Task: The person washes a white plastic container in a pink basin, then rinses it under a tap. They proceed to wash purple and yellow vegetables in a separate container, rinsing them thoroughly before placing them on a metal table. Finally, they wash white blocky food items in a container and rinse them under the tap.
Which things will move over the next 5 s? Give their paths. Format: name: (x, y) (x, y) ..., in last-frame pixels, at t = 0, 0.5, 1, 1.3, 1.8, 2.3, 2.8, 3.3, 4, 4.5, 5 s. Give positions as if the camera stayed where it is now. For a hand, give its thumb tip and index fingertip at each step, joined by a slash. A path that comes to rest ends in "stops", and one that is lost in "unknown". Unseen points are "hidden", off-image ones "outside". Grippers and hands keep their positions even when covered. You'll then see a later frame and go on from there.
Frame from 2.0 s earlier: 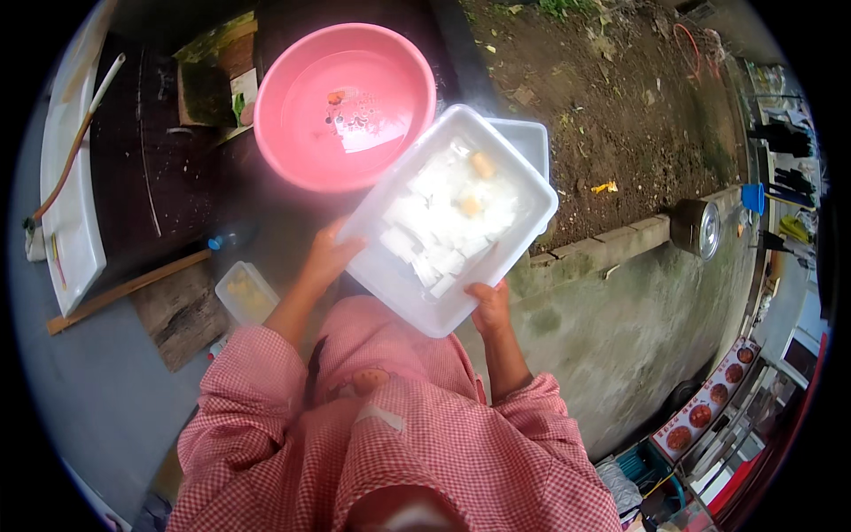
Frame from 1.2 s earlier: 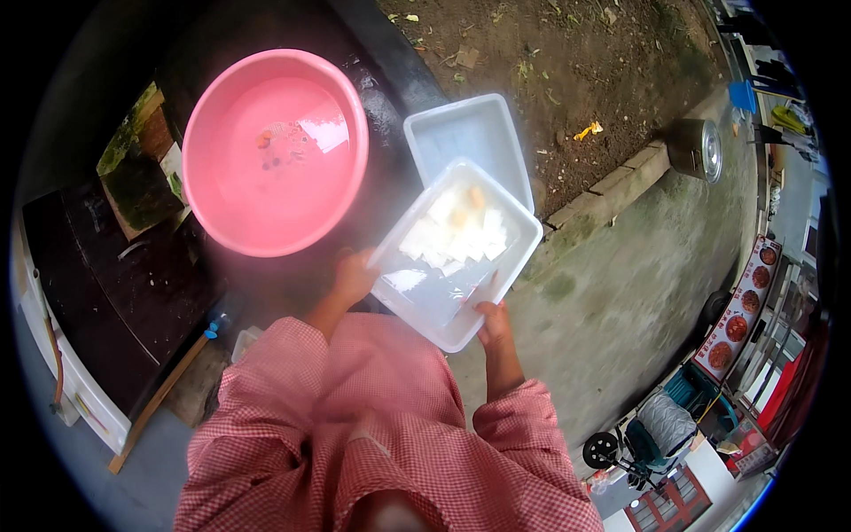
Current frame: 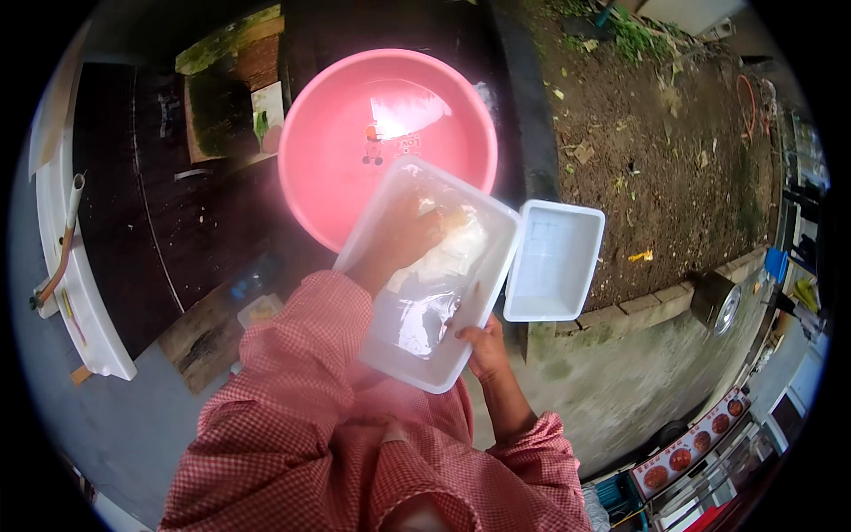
translucent white plastic container: (428, 274) (388, 231) (389, 236) (390, 238) (380, 251) (402, 267) (328, 447) (316, 500) (343, 465) (384, 434) (390, 411)
white food blocks: (449, 250) (412, 196) (414, 201) (418, 200) (390, 195) (385, 261) (321, 444) (313, 498) (319, 459) (362, 415) (358, 390)
yellow food piece: (455, 218) (396, 160) (402, 174) (396, 166) (338, 221) (293, 405) hidden hidden hidden hidden hidden
yellow food piece: hidden hidden hidden hidden hidden (369, 253) (308, 443) (306, 498) (315, 459) (344, 425) (371, 452)
left hand: (443, 237)/(445, 213) (404, 169)/(393, 146) (402, 179)/(400, 162) (395, 176)/(397, 156) (345, 235)/(343, 209) (298, 410)/(282, 396) (371, 509)/(369, 509) (378, 523)/(375, 518) (323, 502)/(318, 500) (352, 435)/(334, 416) (363, 450)/(355, 439)
right hand: (460, 335)/(461, 306) (426, 297)/(425, 266) (424, 301)/(427, 267) (427, 308)/(430, 272) (440, 306)/(435, 268) (477, 310)/(458, 276) (385, 463)/(383, 445) (357, 503)/(355, 489) (397, 484)/(378, 467) (450, 457)/(434, 433) (463, 442)/(444, 405)

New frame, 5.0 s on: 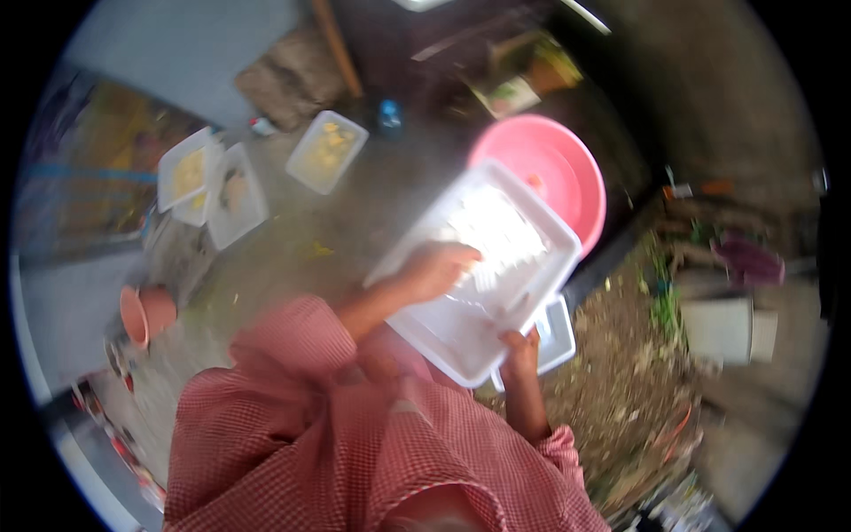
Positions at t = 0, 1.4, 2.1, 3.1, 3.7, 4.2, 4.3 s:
translucent white plastic container: (476, 271) (259, 294) (464, 270) (586, 243) (598, 244) (609, 242) (611, 242)
white food blocks: (492, 237) (244, 279) (474, 231) (604, 234) (616, 233) (626, 235) (628, 235)
left hand: (465, 261)/(480, 248) (207, 354)/(208, 346) (415, 220)/(421, 205) (588, 241)/(595, 226) (593, 247)/(600, 232) (596, 256)/(599, 239) (597, 258)/(599, 240)
right hand: (502, 337)/(513, 304) (278, 358)/(283, 339) (506, 331)/(507, 303) (596, 284)/(595, 274) (619, 275)/(613, 269) (638, 261)/(629, 266) (641, 258)/(631, 265)

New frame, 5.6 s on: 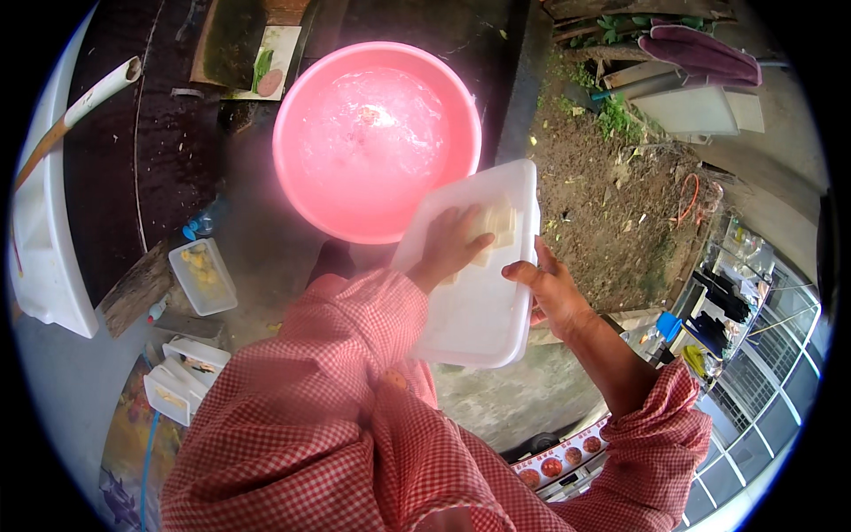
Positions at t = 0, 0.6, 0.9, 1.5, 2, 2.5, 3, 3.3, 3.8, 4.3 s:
translucent white plastic container: (468, 266) (469, 261) (466, 264) (438, 240) (406, 148) (298, 133) (372, 193) (444, 255) (474, 314) (487, 316)
white food blocks: (492, 229) (496, 217) (493, 215) (448, 185) (446, 107) (375, 92) (425, 144) (456, 193) (455, 293) (487, 272)
left hand: (488, 239)/(478, 207) (496, 234)/(488, 195) (493, 234)/(485, 196) (441, 216)/(440, 192) unknown
right hand: (509, 272)/(523, 239) (511, 268)/(525, 233) (507, 271)/(524, 234) (480, 311)/(481, 261) (432, 247)/(457, 190) (333, 255)/(365, 190) (383, 297)/(416, 260) (434, 323)/(463, 298) (474, 340)/(470, 329) (510, 335)/(491, 328)

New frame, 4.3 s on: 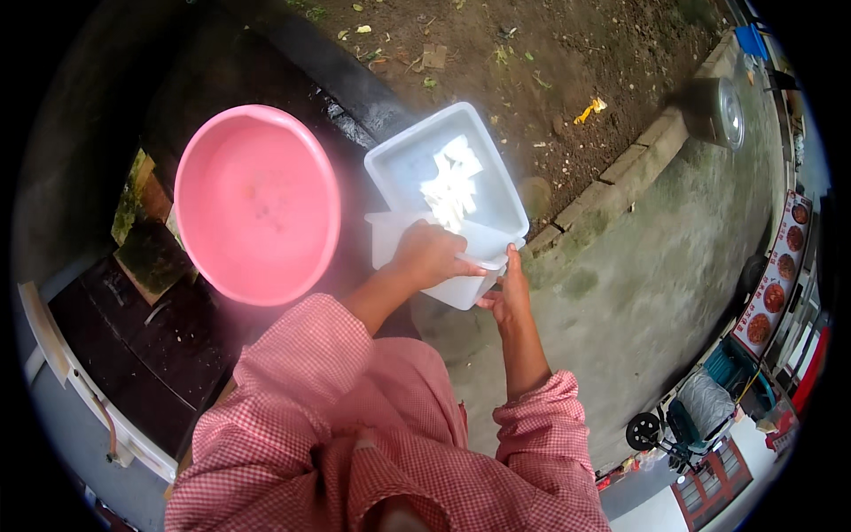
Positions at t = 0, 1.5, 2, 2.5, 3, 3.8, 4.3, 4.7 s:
translucent white plastic container: (441, 255) (178, 279) (218, 251) (268, 194) (282, 193) (250, 221) (255, 201) (257, 198)
pinkish-brown scouring pad: (189, 251) (189, 251) (189, 251) (189, 251) (195, 244) (233, 241) (277, 239) (272, 238)
left hand: (480, 275)/(447, 260) (115, 426)/(114, 424) (138, 392)/(134, 384) (199, 273)/(196, 268) (197, 251)/(188, 245) (273, 262)/(276, 260) (290, 248)/(291, 236) (283, 249)/(285, 235)
right hand: (514, 245)/(495, 251) (206, 316)/(203, 279) (231, 268)/(231, 233) (292, 208)/(283, 180) (302, 206)/(299, 184) (280, 229)/(269, 199) (281, 222)/(276, 193) (284, 219)/(282, 186)

